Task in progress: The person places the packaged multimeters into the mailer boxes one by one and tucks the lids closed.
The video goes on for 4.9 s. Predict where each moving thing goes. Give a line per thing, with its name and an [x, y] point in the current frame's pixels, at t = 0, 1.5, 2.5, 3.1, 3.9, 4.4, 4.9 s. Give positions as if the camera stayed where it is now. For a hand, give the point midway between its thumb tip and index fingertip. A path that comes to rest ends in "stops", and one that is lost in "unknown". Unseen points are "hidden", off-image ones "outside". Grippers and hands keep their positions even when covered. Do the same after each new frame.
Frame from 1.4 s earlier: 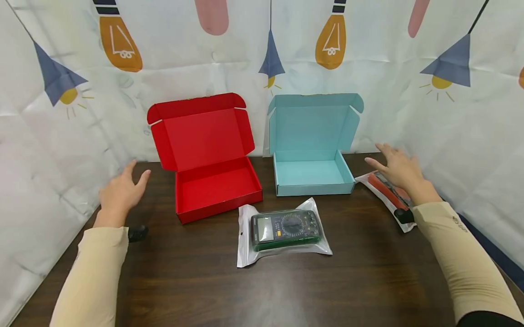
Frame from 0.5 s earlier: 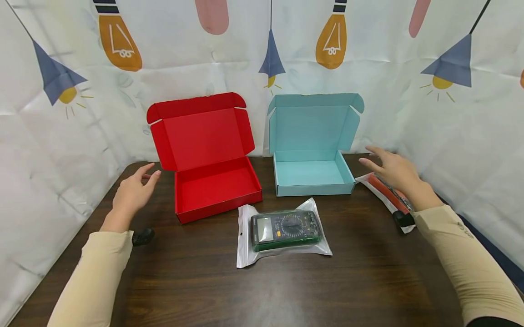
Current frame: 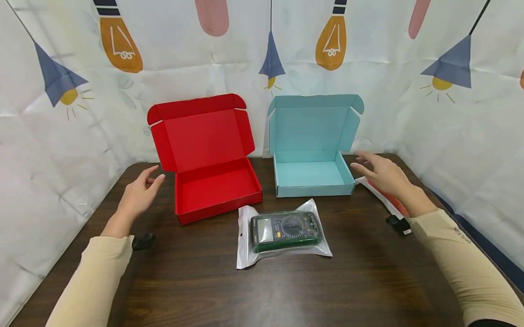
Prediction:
left hand: [149, 171] [163, 183] [165, 183] [166, 187] [166, 188] unknown
right hand: [348, 159] [284, 210] [265, 230] [264, 239] [263, 239] [264, 241] [266, 235]

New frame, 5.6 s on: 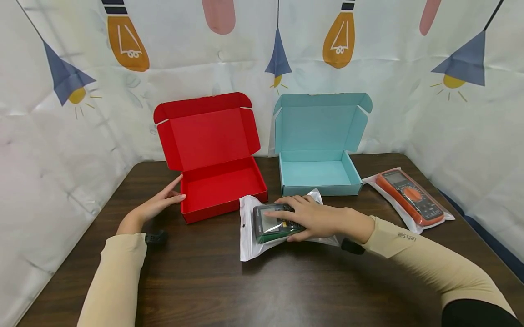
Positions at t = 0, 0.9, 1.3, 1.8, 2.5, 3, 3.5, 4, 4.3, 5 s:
green multimeter in plastic pouch: [287, 221] [276, 210] [269, 207] [259, 203] [250, 199] [243, 192] [238, 186] [233, 182] [230, 180] [228, 176]
right hand: [269, 230] [258, 218] [250, 215] [239, 210] [229, 207] [222, 199] [218, 192] [211, 188] [208, 186] [208, 181]

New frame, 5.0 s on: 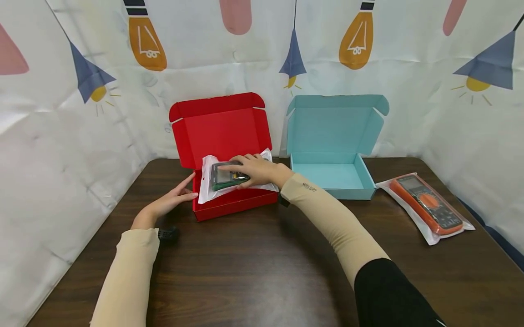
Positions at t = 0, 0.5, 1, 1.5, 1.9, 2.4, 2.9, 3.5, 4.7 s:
green multimeter in plastic pouch: [240, 175] [238, 178] [234, 182] [234, 185] stops
right hand: [220, 180] [219, 182] [215, 189] [218, 191] [218, 192] [218, 194] [216, 194] [216, 194] [232, 175]

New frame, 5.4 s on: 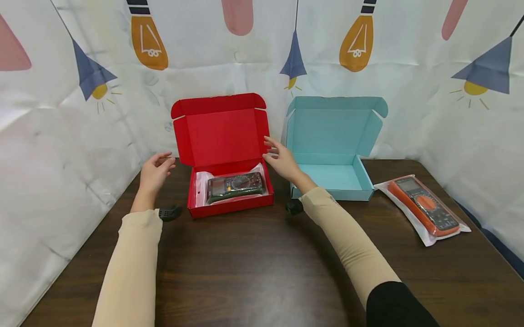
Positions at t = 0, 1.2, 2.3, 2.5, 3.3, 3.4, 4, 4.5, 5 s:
left hand: [161, 154] [170, 152] [173, 158] [174, 159] [176, 158] [176, 155] [176, 150] [177, 156] [176, 160]
right hand: [255, 146] [255, 146] [253, 155] [252, 157] [252, 157] [253, 156] [253, 158] [253, 161] [254, 163]

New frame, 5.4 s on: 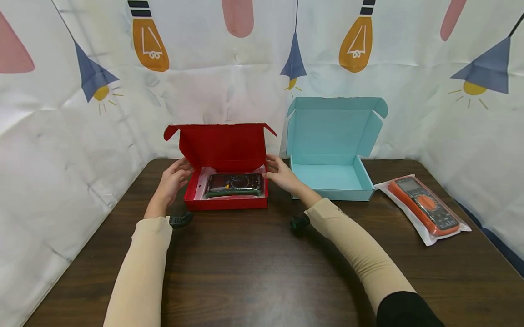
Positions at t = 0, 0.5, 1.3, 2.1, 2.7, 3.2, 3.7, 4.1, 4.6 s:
red cardboard mailer box: [225, 168] [225, 170] [225, 173] [225, 174] [225, 175] [225, 176] [225, 178] [225, 181] [225, 183]
left hand: [176, 163] [176, 166] [159, 151] [163, 136] [168, 149] [170, 155] [171, 160] [173, 165] [174, 172]
right hand: [256, 164] [255, 165] [259, 150] [253, 138] [251, 150] [251, 158] [251, 164] [251, 170] [251, 180]

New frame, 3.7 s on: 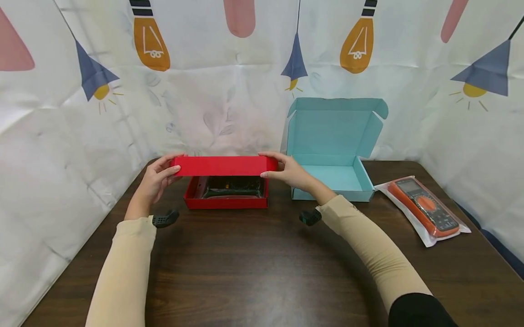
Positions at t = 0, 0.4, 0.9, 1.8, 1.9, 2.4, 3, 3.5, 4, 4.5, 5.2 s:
left hand: [171, 159] [174, 165] [174, 171] [180, 179] [183, 180] [188, 183] [192, 187] [195, 188] [197, 190] [201, 191] [217, 188]
right hand: [252, 164] [251, 171] [252, 181] [251, 189] [250, 190] [248, 193] [249, 200] [249, 203] stops

